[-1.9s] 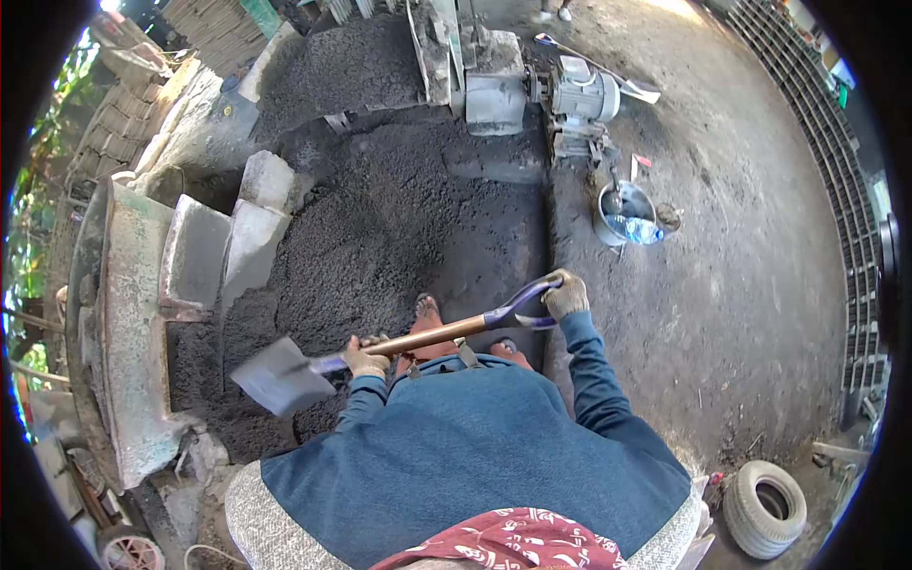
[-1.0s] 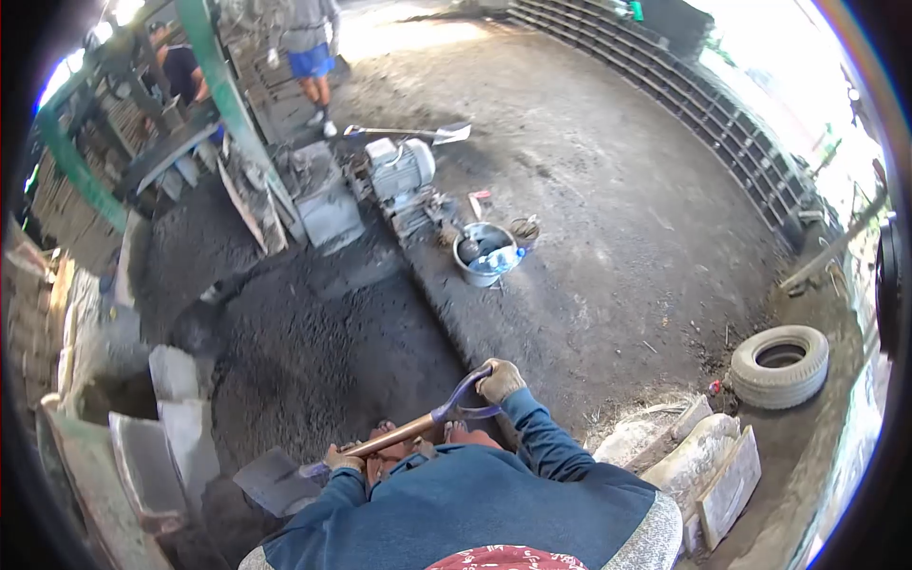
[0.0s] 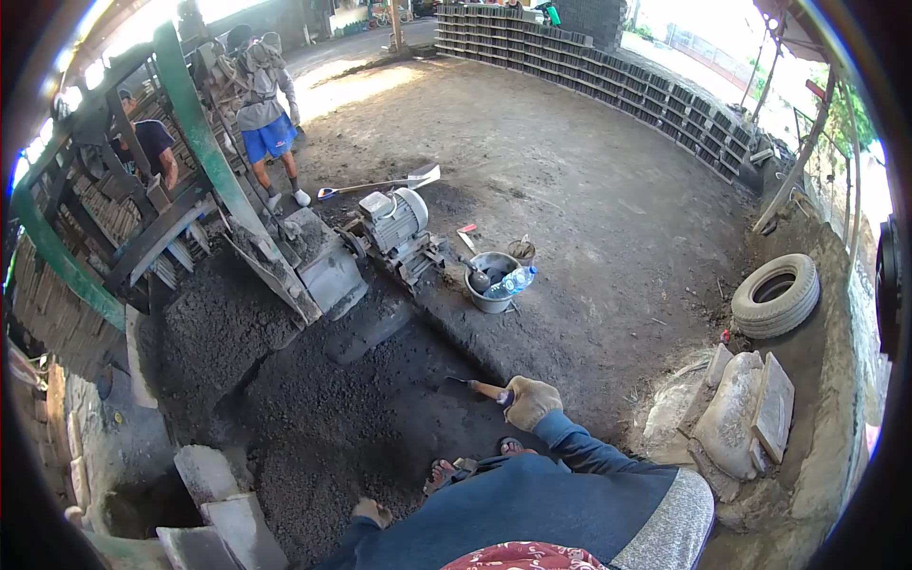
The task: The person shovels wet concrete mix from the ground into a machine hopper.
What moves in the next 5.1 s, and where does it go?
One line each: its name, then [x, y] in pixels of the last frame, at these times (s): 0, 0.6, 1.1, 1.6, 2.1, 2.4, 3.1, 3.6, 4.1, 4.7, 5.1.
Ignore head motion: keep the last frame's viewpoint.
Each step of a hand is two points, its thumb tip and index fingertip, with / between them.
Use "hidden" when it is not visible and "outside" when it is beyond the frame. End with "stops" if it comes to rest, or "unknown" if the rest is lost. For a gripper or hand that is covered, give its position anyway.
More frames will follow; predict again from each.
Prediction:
shovel with wooden shaft and purple D-grip: [484, 389] [481, 385] [497, 396] [517, 401] [528, 410] [505, 414] [510, 436] [535, 452] [477, 515] [429, 464] [384, 447]
left hand: [384, 510]/[376, 510] [402, 426]/[403, 427] [394, 486]/[398, 487] [447, 443]/[448, 446] [530, 415]/[540, 420] [503, 417]/[511, 422] [379, 480]/[386, 482] [407, 532]/[415, 532] [411, 524]/[420, 525] [428, 463]/[427, 467] [337, 405]/[343, 411]
right hand: [510, 409]/[513, 398] [505, 394]/[508, 381] [525, 424]/[529, 412] [536, 420]/[538, 410] [556, 444]/[545, 427] [534, 458]/[535, 450] [555, 430]/[551, 419] [568, 433]/[564, 427] [582, 457]/[583, 443] [580, 469]/[575, 471] [553, 475]/[552, 474]

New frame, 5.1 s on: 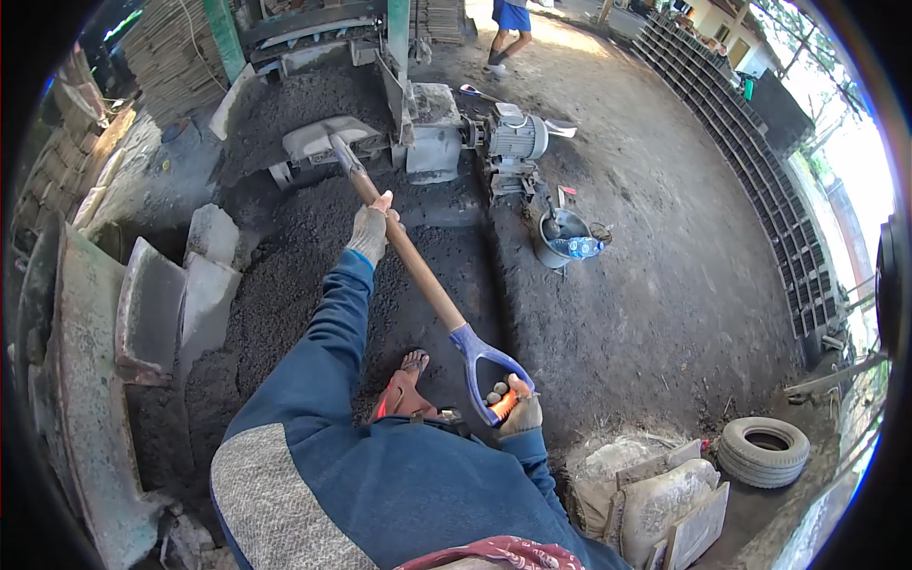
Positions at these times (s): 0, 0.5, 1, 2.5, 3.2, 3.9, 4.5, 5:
shovel with wooden shaft and purple D-grip: [399, 242] [381, 220] [364, 182] [398, 236] [356, 151] [398, 100] [325, 66] [359, 150]
left hand: [388, 192]/[386, 204] [347, 184]/[381, 196] [336, 147]/[362, 155] [403, 201]/[398, 213] [341, 111]/[358, 127] [363, 95]/[403, 101] [303, 83]/[315, 86] [349, 114]/[347, 122]
right hand: [512, 378]/[511, 378] [508, 380]/[504, 383] [471, 330]/[465, 338] [504, 413]/[501, 415] [405, 254]/[401, 259] [707, 41]/[727, 51] [393, 6]/outside [479, 269]/[476, 269]

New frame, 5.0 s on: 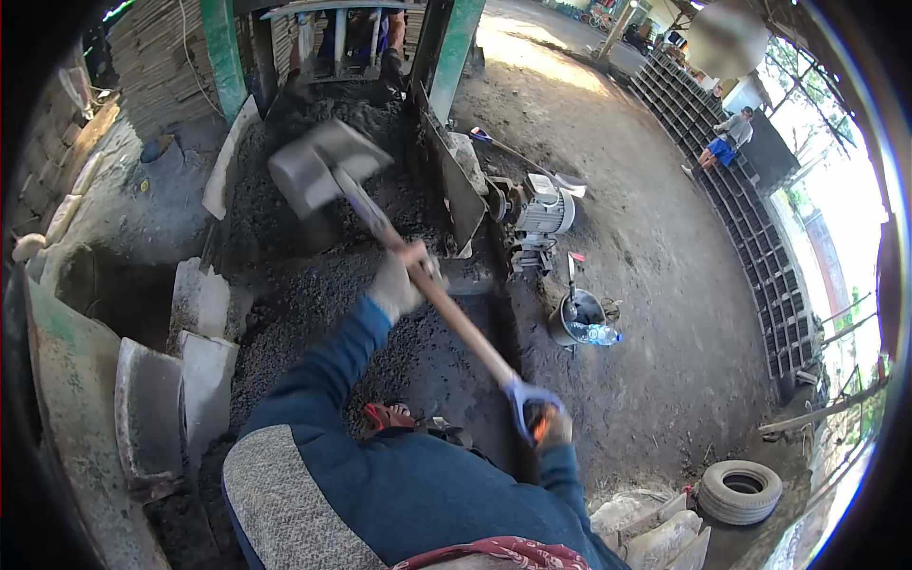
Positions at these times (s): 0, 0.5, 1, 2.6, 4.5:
shovel with wooden shaft and purple D-grip: [422, 279] [420, 283] [457, 370] [359, 448] [366, 411]
left hand: [423, 244]/[420, 257] [412, 215]/[408, 221] [484, 370]/[484, 373] [340, 446]/[345, 444] [346, 401]/[350, 405]
right hand: [542, 410]/[538, 409] [497, 418]/[499, 415] [562, 450]/[558, 454] [428, 371]/[431, 364] [448, 381]/[451, 383]

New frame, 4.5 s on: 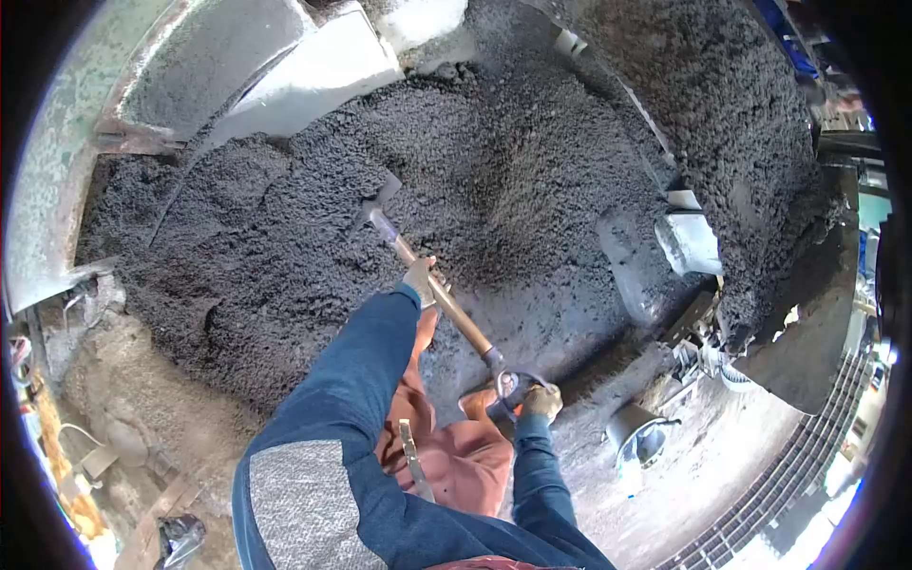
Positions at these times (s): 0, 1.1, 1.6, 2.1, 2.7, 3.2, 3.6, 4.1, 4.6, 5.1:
shovel with wooden shaft and purple D-grip: [439, 295] [513, 401] [545, 368] [468, 354] [648, 397] [762, 469] [543, 515] [520, 486] [533, 420] [461, 452]
left hand: [435, 258]/[433, 266] [542, 385]/[537, 408] [561, 363]/[559, 375] [480, 317]/[484, 323] [687, 452]/[674, 453] [781, 488]/[760, 488] [576, 508]/[564, 522] [530, 475]/[526, 478] [534, 395]/[529, 399] [486, 466]/[478, 469]
right hand: [537, 382]/[536, 385] [545, 491]/[546, 488] [553, 498]/[565, 493] [515, 456]/[513, 462] [577, 539]/[575, 531] [583, 568]/outside [552, 544]/[554, 542] [508, 563]/[511, 564] [539, 497]/[537, 497] [472, 547]/[472, 546]

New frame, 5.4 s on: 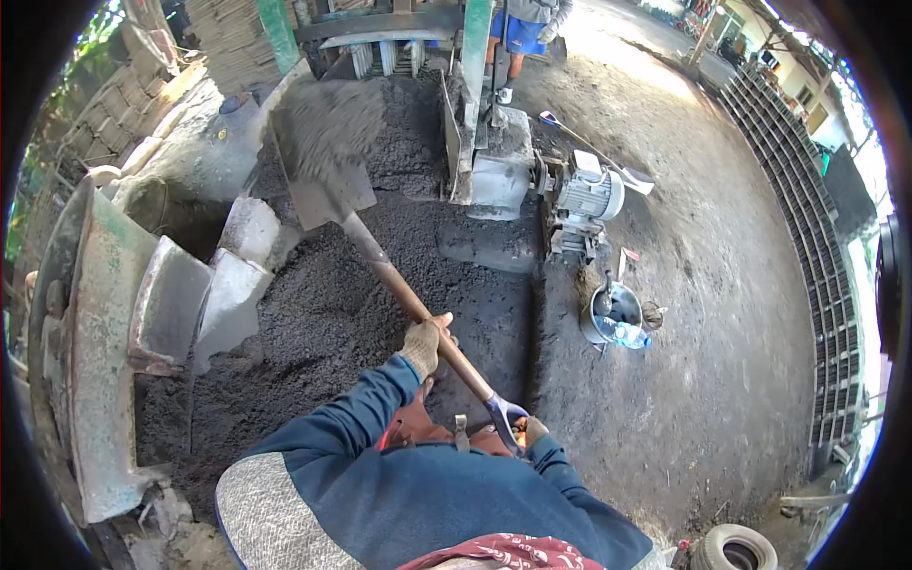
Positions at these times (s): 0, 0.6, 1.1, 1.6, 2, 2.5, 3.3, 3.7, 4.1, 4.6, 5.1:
shovel with wooden shaft and purple D-grip: [413, 306] [418, 378] [419, 365] [477, 388] [454, 313] [441, 399] [402, 358] [408, 343] [426, 359] [427, 449] [413, 431]
left hand: [447, 316]/[440, 321] [411, 360]/[411, 370] [415, 346]/[416, 356] [497, 413]/[493, 413] [462, 326]/[459, 327] [433, 373]/[436, 384] [385, 326]/[388, 332] [367, 300]/[376, 316] [371, 299]/[383, 320] [397, 387]/[405, 406] [402, 401]/[403, 414]
right hand: [521, 418]/[516, 423] [523, 381]/[535, 370] [529, 397]/[534, 390] [517, 469]/[520, 470] [484, 362]/[487, 363] [549, 487]/[553, 487] [546, 436]/[549, 427] [548, 405]/[572, 389] [541, 432]/[542, 430] [520, 526]/[538, 523] [520, 513]/[531, 509]

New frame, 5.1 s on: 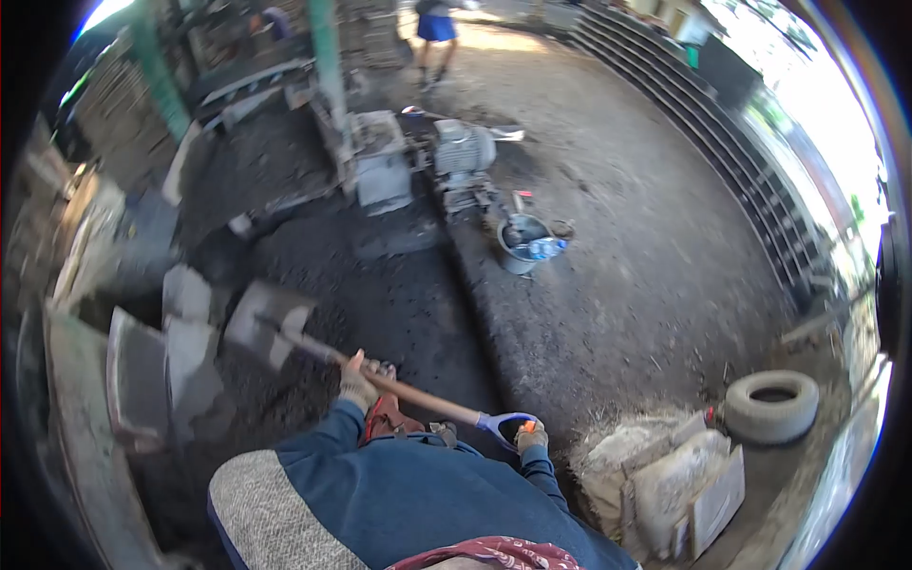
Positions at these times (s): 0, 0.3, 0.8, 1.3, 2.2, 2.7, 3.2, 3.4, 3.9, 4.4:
shovel with wooden shaft and purple D-grip: [382, 382] [370, 318] [329, 247] [307, 216] [340, 260] [347, 277] [342, 272] [336, 262] [292, 193] [301, 167]
left hand: [359, 351]/[364, 361] [361, 286]/[361, 300] [290, 216]/[319, 221] [275, 183]/[297, 184] [335, 228]/[332, 242] [347, 243]/[341, 253] [333, 230]/[336, 243] [310, 236]/[335, 247] [279, 157]/[295, 168] [271, 141]/[289, 146]
right hand: [521, 427]/[530, 420] [521, 395]/[524, 392] [489, 373]/[486, 381] [452, 349]/[444, 360] [480, 399]/[478, 404] [482, 431]/[479, 437] [465, 420]/[463, 419] [461, 421]/[461, 418] [348, 283]/[348, 287] [481, 229]/[505, 218]

